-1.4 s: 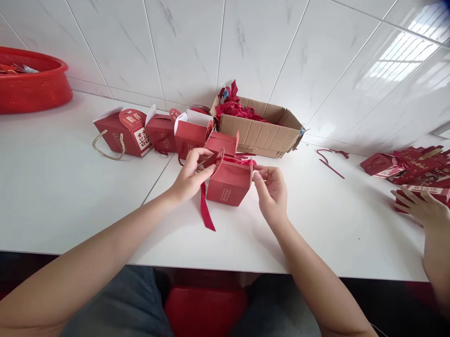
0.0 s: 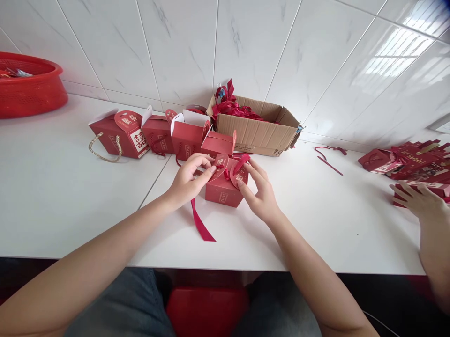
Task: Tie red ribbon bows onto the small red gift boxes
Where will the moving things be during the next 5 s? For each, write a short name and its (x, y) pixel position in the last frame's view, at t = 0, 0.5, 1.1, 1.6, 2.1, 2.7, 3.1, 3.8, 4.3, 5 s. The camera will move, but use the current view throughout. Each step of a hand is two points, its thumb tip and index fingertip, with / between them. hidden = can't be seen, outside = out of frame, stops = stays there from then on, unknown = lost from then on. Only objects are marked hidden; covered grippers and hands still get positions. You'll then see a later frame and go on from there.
small red gift box: (226, 183) (234, 189) (234, 192) (235, 192) (233, 193) (233, 193) (242, 195) (241, 197) (239, 192) (238, 188)
red satin ribbon: (217, 176) (223, 171) (233, 175) (228, 171) (230, 171) (234, 168) (257, 118) (264, 122) (264, 94) (273, 78)
left hand: (217, 168)/(211, 174) (219, 167)/(213, 172) (221, 175)/(213, 170) (172, 139)/(164, 131) (209, 188)/(210, 198) (190, 116)/(198, 120) (251, 79)/(250, 88) (269, 61)/(262, 69) (260, 49)/(250, 58) (291, 70)/(280, 68)
right hand: (238, 182)/(239, 163) (251, 168)/(244, 168) (273, 163)/(268, 167) (273, 162)/(262, 161) (276, 159)/(265, 158) (293, 147)/(289, 147) (297, 77)/(286, 81) (322, 56)/(292, 76) (303, 66)/(282, 81) (280, 74)/(278, 70)

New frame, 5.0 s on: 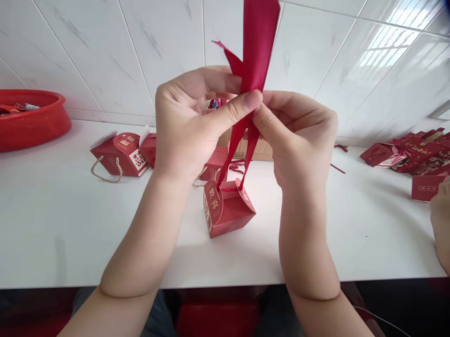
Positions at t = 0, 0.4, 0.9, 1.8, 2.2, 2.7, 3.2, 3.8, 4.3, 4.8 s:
small red gift box: (228, 208) (224, 208) (225, 211) (227, 204) (223, 203) (223, 202) (230, 189) (224, 184) (223, 193) (223, 203)
red satin ribbon: (247, 103) (243, 115) (248, 132) (253, 141) (249, 131) (237, 140) (232, 165) (231, 165) (226, 174) (221, 183)
left hand: (264, 94)/(255, 91) (251, 99)/(254, 95) (259, 115)/(223, 24) (249, 141)/(236, 145) (248, 96)/(249, 134) (236, 119)/(232, 139) (198, 124)/(196, 135) (190, 126)/(188, 137) unknown
right hand: (253, 100)/(248, 99) (242, 98)/(261, 139) (255, 99)/(251, 127) (264, 103)/(264, 139) (250, 117)/(244, 145) (248, 138)/(246, 161) (279, 194)/(290, 217) (291, 201)/(303, 224) unknown

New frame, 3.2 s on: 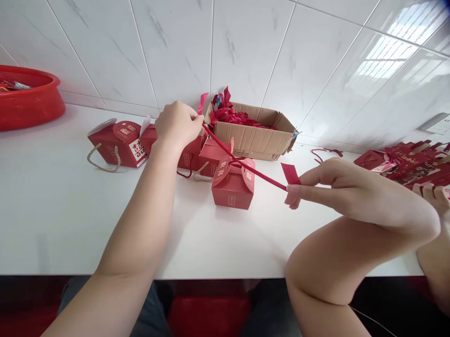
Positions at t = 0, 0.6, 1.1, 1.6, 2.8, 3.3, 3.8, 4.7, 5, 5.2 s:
small red gift box: (233, 184) (227, 179) (227, 188) (226, 198) stops
red satin ribbon: (238, 161) (237, 160) (231, 169) (225, 178) (224, 179) (227, 181) (228, 183) (229, 183) (236, 186) (243, 188)
left hand: (204, 118)/(201, 129) (194, 120)/(192, 131) unknown
right hand: (286, 191)/(294, 213) (298, 197)/(307, 220) unknown

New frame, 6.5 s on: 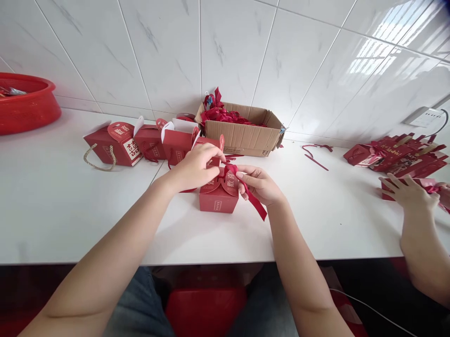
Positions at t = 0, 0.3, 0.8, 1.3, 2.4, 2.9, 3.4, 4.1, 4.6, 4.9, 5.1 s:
red satin ribbon: (231, 172) (231, 170) (226, 168) (224, 167) (226, 173) (227, 174) (225, 172) (226, 173) (229, 179) (227, 184) (227, 183)
left hand: (218, 170)/(223, 167) (225, 170)/(228, 168) (227, 167)/(224, 166) (221, 164)/(220, 162) (230, 167)/(232, 170) (228, 164)/(230, 167) (226, 161)/(227, 163) (228, 163)/(228, 169) (223, 176)/(220, 178) (220, 175)/(216, 180) (221, 175)/(217, 179)
right hand: (237, 174)/(225, 170) (237, 173)/(226, 168) (226, 174)/(224, 171) (224, 172)/(226, 176) (220, 178)/(224, 181) (221, 177)/(228, 180) (221, 177)/(229, 175) (224, 177)/(223, 175) (229, 181)/(226, 178) (231, 187)/(224, 185) (229, 185)/(225, 186)

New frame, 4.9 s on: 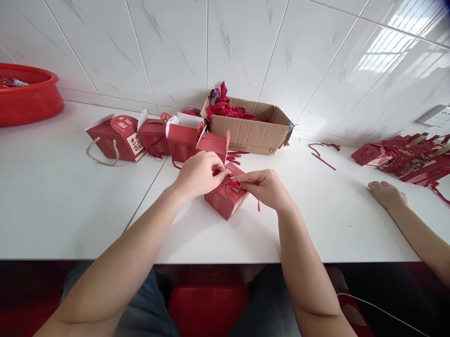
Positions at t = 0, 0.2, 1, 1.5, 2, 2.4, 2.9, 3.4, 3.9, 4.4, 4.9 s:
small red gift box: (227, 194) (227, 194) (230, 196) (233, 194) (230, 198) (229, 197) (226, 195) (225, 196) (225, 196) (224, 195) (218, 194)
red satin ribbon: (234, 182) (234, 180) (242, 164) (236, 167) (231, 168) stops
left hand: (227, 172)/(222, 177) (228, 172)/(223, 176) (252, 169)/(257, 170) (236, 143)/(232, 149) (234, 174)/(228, 170) (230, 174)/(225, 173) (225, 172)/(223, 167) (228, 173)/(222, 162) (228, 177)/(226, 164) (225, 174)/(226, 173) (225, 171)/(225, 172)
right hand: (238, 185)/(231, 182) (236, 183)/(232, 183) (238, 179)/(233, 184) (235, 168)/(235, 183) (230, 171)/(231, 176) (231, 172)/(240, 166) (229, 173)/(227, 175) (228, 174)/(228, 179) (231, 172)/(230, 181) (231, 169)/(226, 173) (226, 174)/(222, 176)

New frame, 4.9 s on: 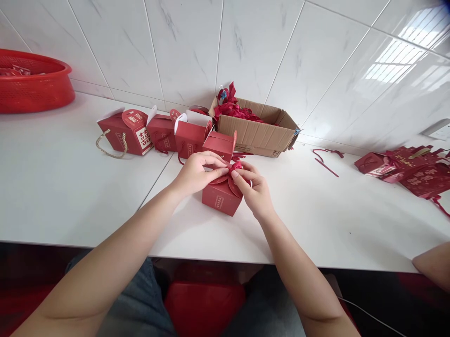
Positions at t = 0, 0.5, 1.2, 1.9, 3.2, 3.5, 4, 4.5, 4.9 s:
small red gift box: (223, 192) (223, 192) (226, 194) (231, 198) (230, 197) (231, 197) (233, 197) stops
red satin ribbon: (235, 168) (235, 173) (240, 182) (235, 187) (237, 186) (238, 186) stops
left hand: (231, 170)/(231, 171) (230, 171)/(229, 172) (231, 172)/(232, 173) (231, 175)/(229, 177) (225, 174)/(221, 172) (230, 183)/(241, 176) (224, 196)/(228, 203) (242, 181)/(243, 179) (241, 181)/(241, 180)
right hand: (232, 173)/(228, 174) (240, 176)/(240, 164) (260, 166)/(253, 169) (253, 180)/(235, 181) (258, 181)/(240, 175) (251, 173)/(242, 166) (255, 175)/(241, 173) (251, 173)/(245, 167) (243, 192)/(258, 185)

